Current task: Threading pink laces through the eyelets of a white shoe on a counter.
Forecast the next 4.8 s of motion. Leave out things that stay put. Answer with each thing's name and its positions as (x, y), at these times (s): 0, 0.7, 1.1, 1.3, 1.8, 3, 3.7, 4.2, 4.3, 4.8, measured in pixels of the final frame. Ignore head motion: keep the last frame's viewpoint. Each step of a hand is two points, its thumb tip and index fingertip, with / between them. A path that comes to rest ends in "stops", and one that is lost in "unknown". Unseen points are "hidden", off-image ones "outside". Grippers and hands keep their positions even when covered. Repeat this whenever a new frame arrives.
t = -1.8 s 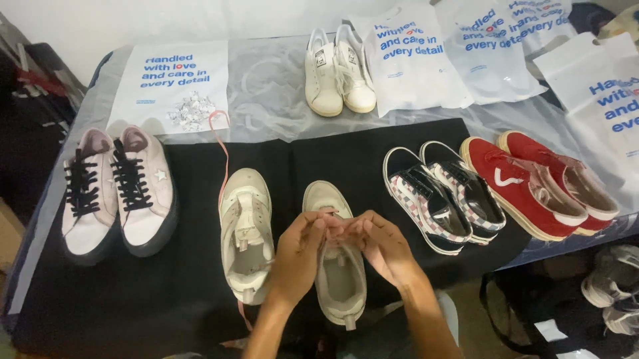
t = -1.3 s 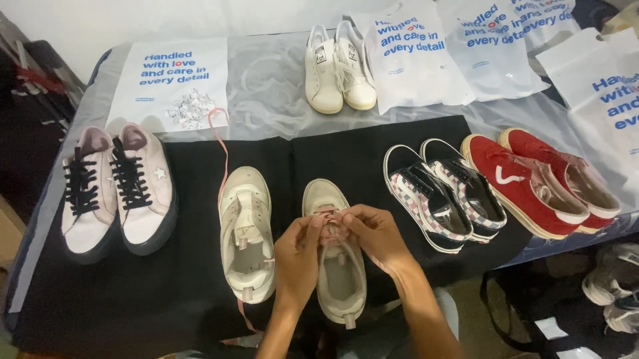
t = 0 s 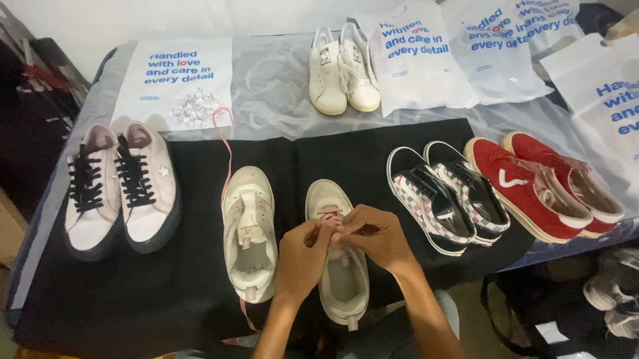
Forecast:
left hand: (331, 222)/(338, 236) (344, 245)/(347, 231) (332, 238)/(329, 217) (323, 245)/(317, 223) (330, 271)/(326, 261) (346, 281)/(343, 277) (346, 281)/(344, 275) (347, 281)/(345, 276) (347, 281)/(345, 274) (344, 281)/(340, 270)
right hand: (337, 237)/(341, 232) (337, 224)/(341, 230) (340, 214)/(346, 230) (350, 207)/(356, 223) (340, 198)/(347, 216) (320, 195)/(330, 209) stops

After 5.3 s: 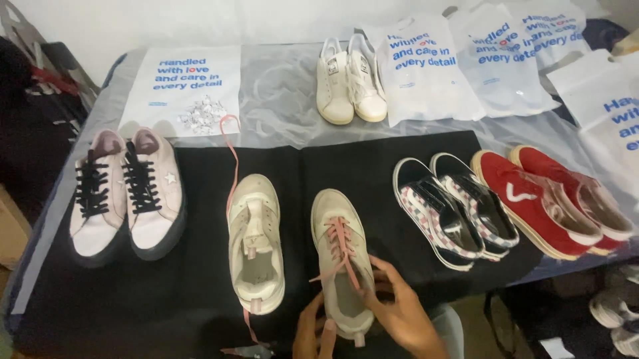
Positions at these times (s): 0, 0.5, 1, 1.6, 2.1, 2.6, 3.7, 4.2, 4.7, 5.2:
white sneaker: (342, 264) (352, 264) (353, 247) (331, 228) (330, 230) (315, 209) hidden hidden (315, 222) (318, 213)
small white sachet: hidden hidden hidden hidden hidden hidden hidden (222, 108) (216, 90) (312, 131)
left hand: (330, 308)/(321, 288) (371, 336)/(355, 294) (363, 353)/(359, 318) (315, 315)/(320, 320) (248, 291)/(245, 244) (240, 292)/(245, 250) unknown
right hand: (361, 285)/(366, 256) (393, 266)/(373, 246) (343, 199)/(344, 219) (327, 204)/(322, 185) (317, 217)/(327, 205) (303, 192)/(314, 182) (226, 108)/(228, 109) (218, 107)/(222, 104) (213, 91)/(231, 101) (304, 139)/(310, 143)

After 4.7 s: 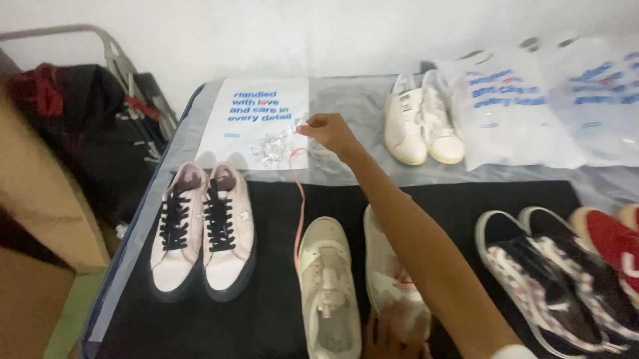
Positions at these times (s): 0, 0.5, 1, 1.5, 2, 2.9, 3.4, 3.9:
white sneaker: (393, 271) (401, 264) stops
small white sachet: (300, 127) (428, 191) (462, 234) (503, 277) (497, 266) (469, 228) hidden hidden
small white sachet: hidden hidden (431, 250) (447, 287) (435, 263) hidden hidden hidden
left hand: (419, 341)/(426, 311) (381, 259)/(375, 228) (436, 257)/(431, 250) (444, 297)/(443, 287) (442, 282)/(429, 258) (452, 301)/(430, 266) (438, 329)/(445, 308) (436, 328)/(441, 305)
right hand: (296, 127)/(312, 137) (418, 199)/(425, 203) (471, 234)/(470, 229) (504, 287)/(482, 267) (494, 269)/(493, 256) (458, 241)/(457, 227) (393, 199)/(405, 204) (393, 206)/(394, 209)

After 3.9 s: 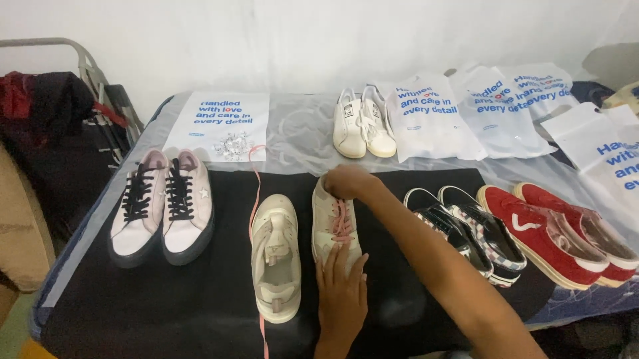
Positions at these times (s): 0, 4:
white sneaker: (336, 229) (284, 123)
left hand: (362, 274)/(366, 256) (255, 306)/(261, 307)
right hand: (333, 188)/(335, 192) (275, 173)/(289, 156)

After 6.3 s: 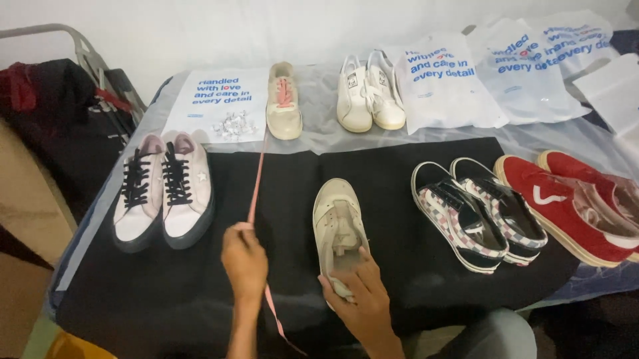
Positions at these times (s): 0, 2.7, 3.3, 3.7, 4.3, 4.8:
pink shoelace: (250, 227) (324, 251) (329, 203) (307, 205) stops
left hand: (244, 229)/(252, 227) (45, 219)/(51, 204) (214, 172)/(226, 171) (347, 210)/(336, 209) (349, 204)/(333, 204) (344, 207)/(330, 202)
right hand: (322, 279)/(333, 281) (622, 148)/(629, 137) (450, 144)/(447, 146) (355, 196)/(357, 192) (350, 198)/(354, 191) (347, 209)/(357, 192)

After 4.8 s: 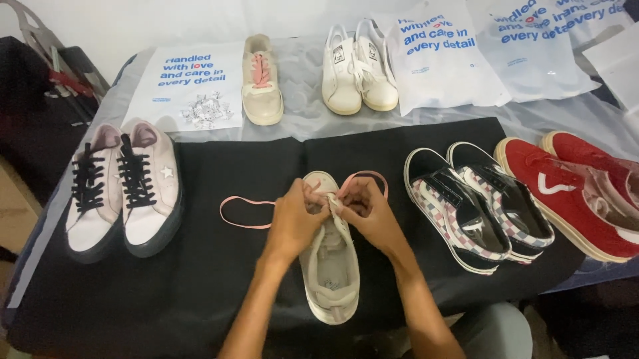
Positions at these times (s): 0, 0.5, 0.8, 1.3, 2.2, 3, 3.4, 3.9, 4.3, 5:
white sneaker: (329, 249) (327, 250) (327, 250) (314, 256) (313, 254) (326, 248) stops
pink shoelace: (285, 202) (286, 198) (286, 201) (269, 211) (274, 222) (289, 195) (291, 197) (285, 207) (289, 212) (283, 220)
left hand: (328, 206)/(312, 200) (311, 205)/(291, 209) (301, 203)/(294, 200) (260, 215)/(276, 219) (268, 230)/(286, 232) (306, 199)/(302, 199) (300, 200)/(303, 203) (314, 226)/(308, 204) (306, 236)/(293, 195) (320, 241)/(321, 226)
right hand: (332, 208)/(343, 187) (317, 212)/(311, 200) (317, 216)/(323, 215) (332, 260)/(331, 231) (299, 250)/(293, 235) (312, 207)/(315, 199) (309, 209)/(312, 200) (307, 209)/(316, 205) (318, 215)/(326, 214) (336, 282)/(333, 283)

